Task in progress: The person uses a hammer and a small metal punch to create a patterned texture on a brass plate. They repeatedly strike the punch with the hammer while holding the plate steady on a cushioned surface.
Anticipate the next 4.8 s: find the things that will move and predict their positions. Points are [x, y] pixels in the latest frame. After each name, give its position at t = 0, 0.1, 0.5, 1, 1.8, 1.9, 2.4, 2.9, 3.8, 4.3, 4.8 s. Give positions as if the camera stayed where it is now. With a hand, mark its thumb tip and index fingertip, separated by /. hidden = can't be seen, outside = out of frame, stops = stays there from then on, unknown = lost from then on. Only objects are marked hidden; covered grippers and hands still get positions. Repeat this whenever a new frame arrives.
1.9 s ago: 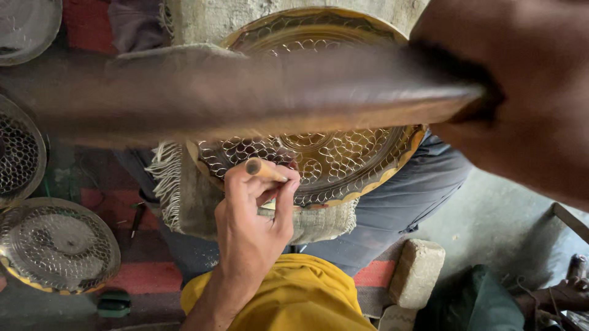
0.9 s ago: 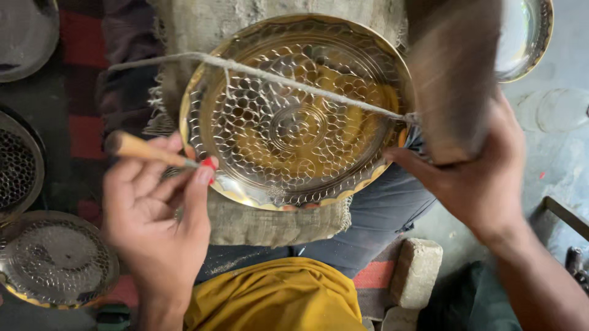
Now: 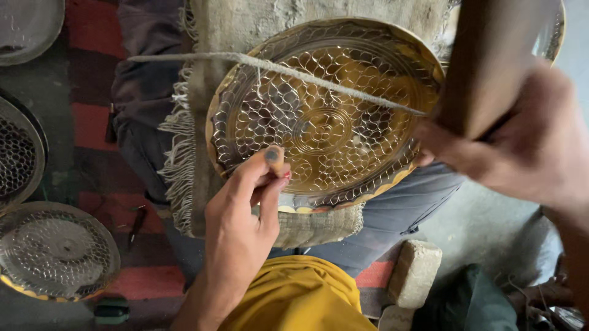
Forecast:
flat wooden mallet: [490, 55] [335, 70] [274, 69] [239, 70] [440, 175] [400, 161] [336, 78] [300, 128] [240, 112] [391, 159] [450, 249]
small wooden-handled punch: [277, 163] [277, 164] [269, 164] [260, 173] [347, 177] [337, 172] [272, 161] [268, 169] [281, 163] [345, 170] [359, 215]
left hand: [281, 179]/[273, 148] [280, 180]/[272, 148] [278, 182]/[268, 156] [284, 183]/[260, 165] [294, 184]/[332, 164] [296, 178]/[326, 154] [282, 182]/[274, 153] [283, 179]/[270, 164] [298, 178]/[288, 164] [297, 180]/[337, 161] [320, 197]/[354, 206]
right hand: [424, 134]/[438, 104] [426, 133]/[443, 86] [420, 135]/[413, 104] [412, 139]/[393, 72] [415, 204]/[435, 186] [415, 208]/[436, 194] [444, 136]/[456, 91] [405, 122]/[397, 81] [402, 129]/[404, 75] [419, 191]/[445, 173] [374, 227]/[385, 232]

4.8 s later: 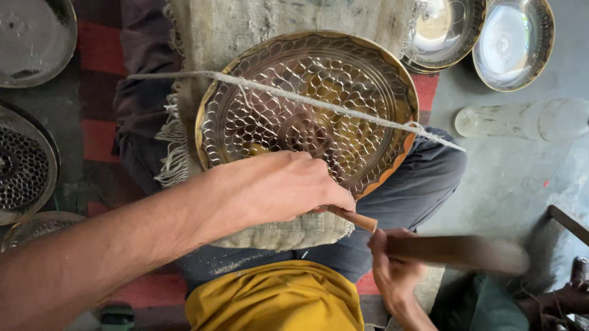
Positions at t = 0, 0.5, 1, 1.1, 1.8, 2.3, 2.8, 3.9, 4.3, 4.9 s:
flat wooden mallet: [451, 252] [515, 123] [312, 143] [273, 74] [238, 110] [345, 100] [420, 210] [469, 297] [444, 285] [428, 236]
small wooden-handled punch: [352, 217] [286, 164] [281, 170] [274, 166] [273, 172] [310, 164] [355, 205] [354, 234] [351, 231] [379, 215]
left hand: [313, 201]/[348, 209] [290, 182]/[286, 154] [284, 184]/[280, 158] [285, 186]/[275, 160] [292, 185]/[278, 171] [302, 185]/[307, 156] [303, 192]/[354, 193] [304, 208]/[347, 226] [310, 206]/[343, 222] [321, 182]/[348, 188]
right hand: [374, 232]/[385, 237] [440, 193]/[446, 177] [413, 140]/[414, 112] [404, 143]/[401, 111] [393, 115]/[370, 60] [429, 164]/[440, 134] [396, 222]/[408, 228] [372, 242]/[384, 246] [360, 246]/[362, 255] [368, 237]/[372, 242]

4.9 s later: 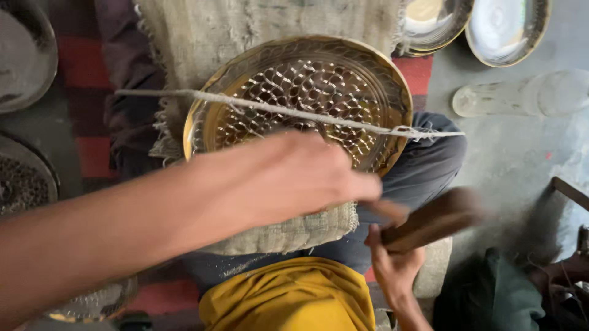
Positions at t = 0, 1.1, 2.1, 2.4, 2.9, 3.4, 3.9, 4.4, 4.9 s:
flat wooden mallet: [433, 221] [481, 159] [398, 151] [490, 207] [452, 248] [417, 244] [492, 222] [405, 171] [455, 81]
small wooden-handled punch: [382, 209] [322, 153] [359, 174] [373, 200] [376, 207] [369, 222] [373, 204] [360, 178] [310, 162]
left hand: [322, 181]/[349, 184] [316, 178]/[322, 141] [326, 176]/[369, 160] [322, 189]/[373, 188] [324, 194]/[364, 196] [324, 200]/[362, 214] [321, 197]/[358, 197] [301, 177]/[355, 165] [311, 177]/[309, 146]
right hand: [373, 226]/[377, 231] [412, 166]/[419, 171] [434, 172]/[445, 163] [411, 203]/[420, 207] [382, 215]/[391, 218] [384, 216]/[387, 222] [392, 217]/[394, 228] [404, 204]/[417, 207] [441, 157]/[452, 143]

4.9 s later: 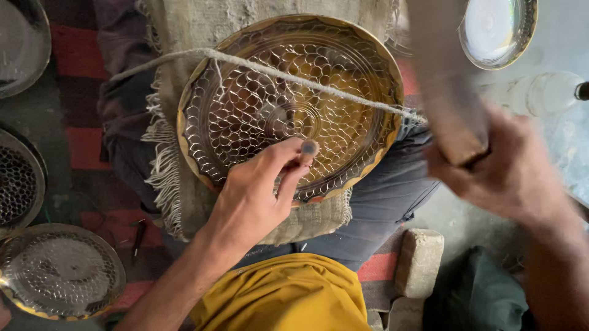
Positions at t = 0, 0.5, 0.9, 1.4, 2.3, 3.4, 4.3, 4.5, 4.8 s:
flat wooden mallet: [446, 78] [357, 134] [401, 167] [436, 208] [436, 204] [390, 62] [424, 199] [417, 205] [424, 196]
small wooden-handled punch: [305, 154] [330, 166] [350, 175] [366, 192] [364, 193] [312, 145] [363, 188] [365, 185] [365, 194]
left hand: [306, 170]/[304, 138] [317, 168]/[335, 142] [313, 171]/[360, 163] [315, 178]/[352, 184] [323, 169]/[355, 181] [306, 162]/[305, 133] [308, 167]/[351, 171] [314, 170]/[359, 175] [317, 171]/[358, 182]
right hand: [433, 152]/[443, 139] [433, 146]/[452, 130] [414, 190]/[429, 195] [376, 211]/[380, 220] [388, 205]/[399, 209] [462, 122]/[481, 106] [389, 198]/[393, 210] [379, 210]/[383, 218] [377, 206]/[379, 208]

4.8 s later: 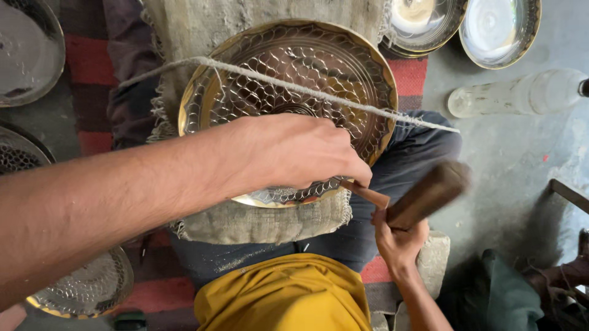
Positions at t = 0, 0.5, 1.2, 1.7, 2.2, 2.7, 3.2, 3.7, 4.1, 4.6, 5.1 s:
flat wooden mallet: [428, 196] [422, 196] [455, 72] [351, 82] [349, 113] [524, 104] [451, 192] [410, 201] [411, 162] [434, 105] [322, 88]
small wooden-handled punch: [365, 193] [365, 188] [336, 147] [299, 140] [328, 146] [354, 152] [370, 179] [365, 191] [367, 170] [337, 144] [304, 138]
left hand: [318, 171]/[359, 182] [322, 165]/[347, 174] [311, 165]/[326, 138] [300, 155]/[293, 129] [312, 154]/[315, 127] [306, 153]/[348, 139] [315, 159]/[358, 165] [322, 165]/[359, 179] [310, 147]/[355, 150] [305, 151]/[328, 131] [296, 160]/[297, 135]
right hand: [380, 207]/[383, 208] [385, 206]/[395, 215] [435, 141]/[457, 128] [438, 132]/[452, 96] [443, 122]/[459, 111] [423, 165]/[430, 174] [382, 189]/[391, 193] [382, 200]/[385, 206] [403, 185]/[422, 192] [435, 136]/[463, 121] [417, 108]/[443, 83]

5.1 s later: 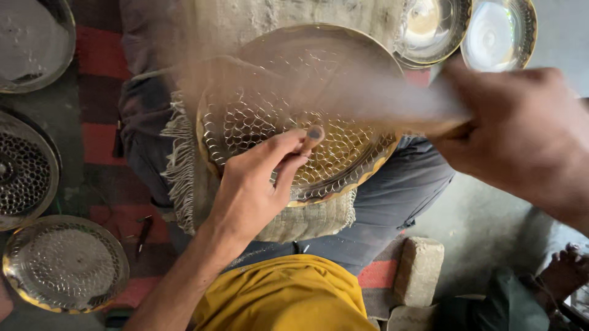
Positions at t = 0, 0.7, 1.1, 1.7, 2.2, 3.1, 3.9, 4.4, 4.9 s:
flat wooden mallet: [331, 92] [293, 110] [411, 81] [448, 146] [460, 182] [419, 125] [312, 114] [276, 101] [255, 55]
small wooden-handled punch: [311, 140] [286, 145] [337, 138] [368, 149] [376, 187] [348, 143] [296, 146] [275, 143] [294, 141]
left hand: [302, 161]/[305, 137] [298, 154]/[290, 141] [317, 157]/[326, 129] [328, 151]/[367, 136] [329, 155]/[355, 165] [309, 148]/[343, 128] [300, 153]/[296, 135] [293, 151]/[275, 140] [299, 152]/[291, 136]
right hand: [423, 116]/[449, 94] [419, 120]/[431, 90] [438, 128]/[467, 116] [408, 188]/[421, 193] [397, 196]/[394, 205] [441, 144]/[467, 137] [425, 101]/[428, 86] [415, 108]/[417, 78] [405, 106]/[417, 72]

